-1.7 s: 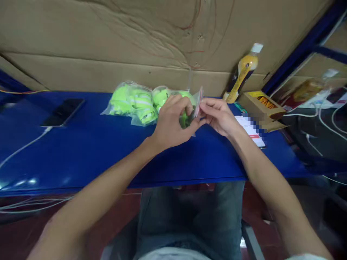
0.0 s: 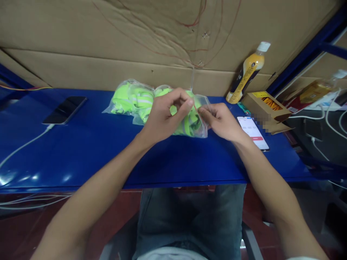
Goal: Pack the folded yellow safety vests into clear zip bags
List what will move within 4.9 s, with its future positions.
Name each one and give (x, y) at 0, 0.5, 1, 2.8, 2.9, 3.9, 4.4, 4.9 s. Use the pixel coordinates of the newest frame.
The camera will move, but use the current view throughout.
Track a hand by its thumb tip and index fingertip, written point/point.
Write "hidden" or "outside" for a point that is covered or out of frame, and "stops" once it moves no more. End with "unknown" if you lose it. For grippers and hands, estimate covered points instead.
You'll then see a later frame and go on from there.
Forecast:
clear zip bag: (192, 119) (197, 96) (197, 103) (177, 65) (176, 64) (187, 71) (204, 88) (191, 100)
folded yellow safety vest: (187, 123) (187, 102) (189, 104) (217, 92) (213, 96) (216, 102) (220, 100) (220, 100)
left hand: (196, 101)/(188, 109) (184, 114)/(181, 89) (188, 115)/(182, 91) (163, 77)/(155, 84) (164, 77)/(154, 84) (186, 102)/(178, 94) (197, 112)/(189, 110) (188, 99)/(181, 100)
right hand: (193, 109)/(204, 122) (210, 98)/(221, 94) (206, 113)/(203, 110) (219, 104)/(220, 92) (217, 107)/(218, 92) (211, 95)/(212, 89) (208, 97)/(209, 98) (198, 116)/(202, 114)

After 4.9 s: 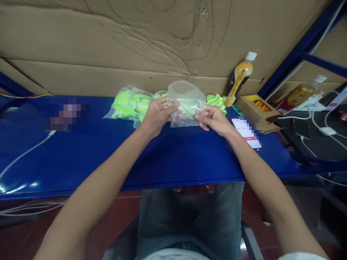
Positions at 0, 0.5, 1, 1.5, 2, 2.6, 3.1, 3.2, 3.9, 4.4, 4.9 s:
clear zip bag: (187, 105) (201, 106) (202, 106) (208, 110) (207, 139) (207, 138) (213, 144) stops
clear zip bag: (187, 109) (187, 109) (187, 109) (187, 109) (187, 109) (187, 109) (181, 102) (181, 102) (183, 106) (181, 116) (183, 118)
folded yellow safety vest: (187, 109) (187, 109) (187, 109) (187, 109) (187, 109) (187, 109) (182, 102) (182, 102) (181, 112) (179, 120) (179, 123)
left hand: (185, 104)/(178, 104) (198, 127)/(189, 125) (191, 117)/(186, 123) (196, 117)/(185, 124) (188, 119)/(189, 114) (179, 115)/(182, 105) (172, 104)/(176, 97) (171, 101)/(176, 92) (183, 114)/(183, 102) (186, 108)/(175, 109) (186, 119)/(180, 121)
right hand: (195, 119)/(198, 117) (206, 98)/(207, 101) (210, 96)/(210, 98) (209, 97)/(213, 105) (203, 131)/(215, 112) (196, 139)/(201, 122) (186, 96)/(192, 108) (185, 91)/(187, 108) (197, 91)/(199, 89) (186, 106)/(194, 111) (188, 115)/(188, 115)

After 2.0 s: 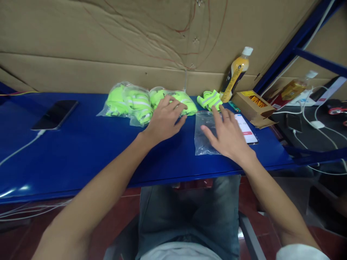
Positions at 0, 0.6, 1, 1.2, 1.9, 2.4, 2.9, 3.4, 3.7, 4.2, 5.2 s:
clear zip bag: (184, 103) (184, 103) (179, 99) (178, 98) (181, 102) (180, 113) (182, 114) (180, 115) (176, 118) (175, 119) (178, 116)
folded yellow safety vest: (185, 103) (185, 103) (180, 98) (179, 98) (180, 109) (178, 117) (178, 120) (175, 119) (173, 120) (171, 122) (176, 114)
left hand: (185, 115)/(186, 111) (176, 112)/(179, 102) (169, 100)/(173, 93) (168, 97)/(172, 88) (181, 110)/(180, 98) (184, 104)/(173, 105) (184, 115)/(178, 118) (184, 108)/(183, 114) (183, 107)/(180, 116) (185, 114)/(182, 115) (188, 121)/(185, 115)
right hand: (201, 127)/(212, 108) (194, 135)/(199, 119) (183, 92)/(189, 105) (181, 87)/(185, 105) (194, 87)/(196, 85) (184, 101)/(192, 107) (186, 110)/(186, 111) (188, 111)/(187, 110) (182, 114)/(185, 114) (183, 106)/(187, 113) (183, 107)/(184, 104)

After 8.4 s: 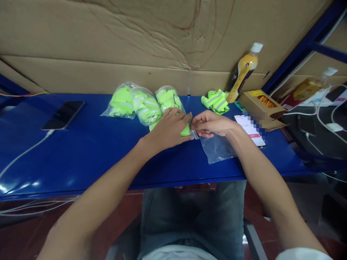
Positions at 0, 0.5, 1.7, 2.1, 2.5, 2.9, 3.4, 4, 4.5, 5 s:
clear zip bag: (183, 129) (183, 121) (184, 115) (184, 114) (184, 115) (183, 114) stops
folded yellow safety vest: (179, 129) (181, 122) (181, 116) (181, 116) (181, 116) (180, 115) (180, 111) stops
left hand: (191, 137)/(190, 116) (196, 132)/(194, 101) (199, 132)/(192, 86) (198, 131)/(191, 85) (199, 132)/(189, 86) (197, 133)/(192, 85) (195, 131)/(190, 85) (196, 133)/(193, 88) (196, 126)/(193, 101) (194, 130)/(194, 94)
right hand: (187, 133)/(195, 132) (191, 130)/(195, 126) (195, 125)/(197, 124) (195, 128)/(197, 125) (195, 130)/(196, 126) (196, 128)/(196, 124) (195, 123)/(194, 120) (194, 125)/(194, 123) (193, 131)/(195, 124) (187, 126)/(196, 126)

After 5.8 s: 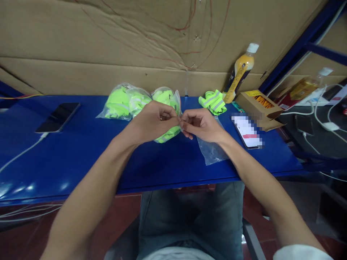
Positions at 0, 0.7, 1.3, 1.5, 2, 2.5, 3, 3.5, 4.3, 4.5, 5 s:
clear zip bag: (169, 127) (170, 128) (173, 127) (175, 125) (174, 118) (187, 104) (187, 107) (190, 117) (164, 79) (168, 79) (181, 91)
folded yellow safety vest: (168, 131) (170, 132) (174, 130) (176, 128) (178, 117) (180, 105) (180, 107) (187, 117) (201, 89) (199, 99) (187, 95)
left hand: (179, 124)/(174, 130) (176, 125)/(170, 131) (176, 121)/(172, 129) (179, 124)/(175, 131) (180, 124)/(178, 129) (186, 131)/(179, 91) (178, 119)/(176, 100) (183, 126)/(183, 105) (157, 89)/(148, 85) (157, 88)/(148, 86) (182, 107)/(173, 102)
right hand: (174, 132)/(185, 130) (178, 134)/(185, 132) (180, 124)/(189, 129) (177, 124)/(183, 124) (171, 119)/(182, 124) (195, 96)/(198, 105) (190, 116)/(191, 110) (185, 127)/(189, 119) (206, 99)/(202, 95) (201, 116)/(193, 101) (187, 93)/(187, 94)

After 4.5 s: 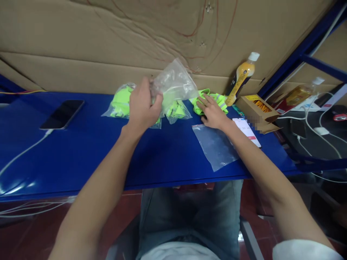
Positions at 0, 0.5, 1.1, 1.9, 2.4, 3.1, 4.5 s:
clear zip bag: (175, 83) (187, 94) (191, 89) (174, 103) (172, 98) hidden (217, 135)
left hand: (164, 91)/(156, 89) (189, 110)/(179, 105) (193, 111)/(187, 106) (163, 94)/(158, 90) (147, 78)/(149, 88) (190, 101)/(185, 106) (195, 127)/(197, 116)
right hand: (202, 118)/(195, 104) (193, 97)/(192, 98) (189, 114)/(192, 114) (190, 115)/(192, 123) (197, 105)/(197, 115) unknown

